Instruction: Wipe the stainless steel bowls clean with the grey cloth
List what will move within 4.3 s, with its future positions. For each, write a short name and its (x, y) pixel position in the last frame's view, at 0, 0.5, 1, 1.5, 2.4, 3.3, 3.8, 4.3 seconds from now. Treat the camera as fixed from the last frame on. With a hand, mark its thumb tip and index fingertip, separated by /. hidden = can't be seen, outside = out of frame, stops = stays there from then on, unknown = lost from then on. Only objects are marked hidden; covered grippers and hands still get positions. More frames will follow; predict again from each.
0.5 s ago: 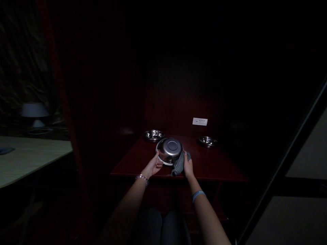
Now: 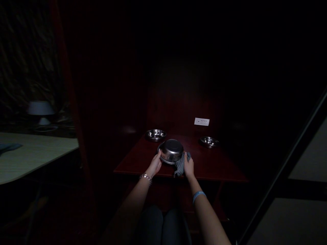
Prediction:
stainless steel bowl: (171, 152) (167, 154) (169, 157) stops
grey cloth: (182, 163) (183, 163) (188, 160) (184, 160) (177, 160) (183, 158) (180, 142) (163, 151)
left hand: (162, 150)/(166, 150) (154, 150)/(159, 150) (156, 150)/(162, 151) stops

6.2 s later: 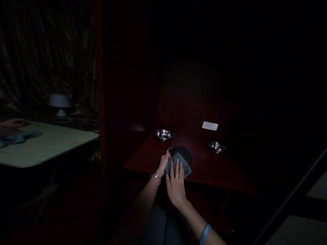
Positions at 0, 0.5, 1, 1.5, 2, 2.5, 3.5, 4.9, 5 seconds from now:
grey cloth: (178, 165) (177, 158) (176, 154) (174, 155) (175, 157) (174, 155) (184, 154) (186, 166) (186, 166)
right hand: (168, 177)/(171, 164) (171, 169)/(168, 157) (172, 163)/(169, 153) (172, 155)/(169, 153) (170, 158)/(168, 151) (172, 153)/(171, 148) (184, 153)/(185, 147) (190, 158)/(189, 155) (190, 158)/(190, 155)

